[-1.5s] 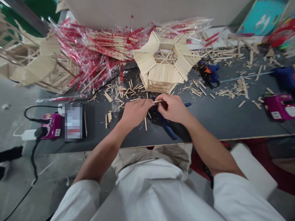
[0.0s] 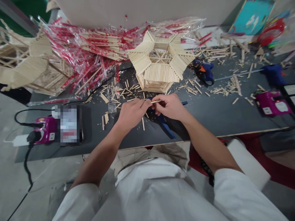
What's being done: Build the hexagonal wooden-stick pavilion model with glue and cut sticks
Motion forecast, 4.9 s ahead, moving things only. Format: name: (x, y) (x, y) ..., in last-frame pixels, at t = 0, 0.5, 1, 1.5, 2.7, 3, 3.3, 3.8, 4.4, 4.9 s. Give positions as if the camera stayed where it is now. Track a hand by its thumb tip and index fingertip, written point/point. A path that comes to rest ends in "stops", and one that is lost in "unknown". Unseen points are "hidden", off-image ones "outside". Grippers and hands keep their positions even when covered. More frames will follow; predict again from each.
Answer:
blue ratchet cutter: (162, 121) (162, 121) (162, 121) (162, 121) (162, 114) (165, 112) (172, 112) (164, 112) (161, 111) (159, 110)
long wooden stick: (156, 102) (155, 100) (156, 99) (156, 98) (171, 101) (172, 97) (170, 93) (168, 88) (172, 93) (173, 93)
left hand: (147, 104)/(148, 104) (150, 104)/(147, 104) (150, 104)/(151, 104) (149, 102)/(150, 96) (153, 105)/(154, 104) (151, 102)/(151, 102) (149, 101)/(150, 101) (147, 99)/(148, 100) (149, 102)/(150, 102) (148, 102)/(150, 102)
right hand: (156, 106)/(152, 106) (153, 104)/(152, 103) (153, 103)/(153, 101) (159, 99)/(156, 102) (157, 128)/(172, 102) (165, 119)/(173, 106) (174, 118)/(175, 120) (170, 116)/(166, 122) (164, 120)/(159, 116) (163, 121)/(157, 115)

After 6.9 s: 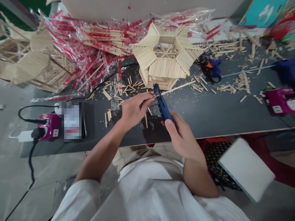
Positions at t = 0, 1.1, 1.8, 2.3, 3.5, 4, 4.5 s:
blue ratchet cutter: (163, 107) (160, 105) (159, 105) (157, 104) (172, 113) (173, 113) (173, 116)
long wooden stick: (176, 89) (174, 88) (172, 88) (170, 87) (174, 99) stops
left hand: (152, 98)/(154, 98) (149, 96)/(151, 97) (150, 96)/(151, 98) (148, 96)/(148, 100) (149, 97)/(149, 96) (152, 99)/(154, 97) (152, 101)/(152, 98)
right hand: (167, 120)/(161, 111) (161, 116)/(163, 123) (160, 115)/(163, 122) (159, 113)/(162, 120) (172, 122)/(185, 113) (171, 112)/(168, 104) (152, 94)/(154, 101)

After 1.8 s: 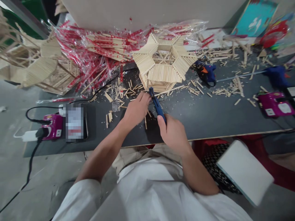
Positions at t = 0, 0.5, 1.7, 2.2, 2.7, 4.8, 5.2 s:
blue ratchet cutter: (158, 107) (156, 106) (170, 115) (171, 115) (170, 118) stops
blue glue gun with orange trigger: (206, 72) (206, 72) (206, 72) (206, 72) (206, 72) (252, 30) outside
long wooden stick: (170, 91) (168, 90) (172, 102) stops
short cut wooden stick piece: hidden hidden (150, 98) (152, 100) (150, 99) (135, 60) (135, 61)
left hand: (149, 99)/(150, 101) (147, 98)/(148, 102) (148, 99)/(148, 98) (151, 101)/(153, 100) (151, 103)/(151, 100) (135, 66)/(136, 61) (135, 67)/(136, 61)
right hand: (159, 116)/(161, 123) (157, 115)/(161, 121) (170, 123)/(182, 115) (168, 113)/(166, 106) (151, 97)/(153, 103) (233, 60)/(245, 44) (222, 23)/outside

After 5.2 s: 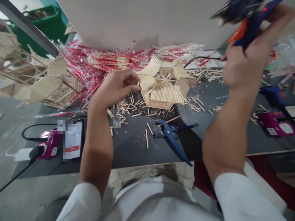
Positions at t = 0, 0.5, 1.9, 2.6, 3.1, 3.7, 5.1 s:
blue glue gun with orange trigger: (249, 15) (175, 61) (168, 69) (169, 69) (171, 66) (172, 65) (175, 63)
short cut wooden stick piece: (139, 83) (142, 86) (142, 89) (142, 89) (142, 89) (142, 90) (137, 81)
left hand: (138, 89)/(139, 83) (143, 92)/(142, 86) (145, 95)/(143, 89) (145, 95)/(144, 90) (145, 96)/(144, 89) (145, 96)/(143, 89) (139, 90)/(137, 78)
right hand: (220, 55)/(252, 16) (179, 77)/(184, 67) (170, 84)/(175, 74) (175, 81)/(175, 74) (177, 81)/(177, 73) (178, 78)/(175, 72) (178, 76)/(180, 71)

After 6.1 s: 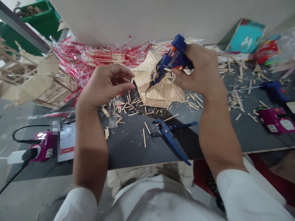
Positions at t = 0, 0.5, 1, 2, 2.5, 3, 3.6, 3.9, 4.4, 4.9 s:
blue glue gun with orange trigger: (171, 58) (221, 39) (217, 54) (208, 89) stops
short cut wooden stick piece: (132, 80) (136, 84) (136, 79) (141, 82) (145, 93) (144, 88) stops
left hand: (135, 87)/(134, 78) (137, 92)/(137, 82) (139, 88)/(137, 79) (146, 83)/(147, 73) (138, 86)/(141, 83) (140, 92)/(140, 91) (143, 98)/(138, 97) stops
right hand: (173, 72)/(175, 64) (204, 61)/(215, 44) unknown

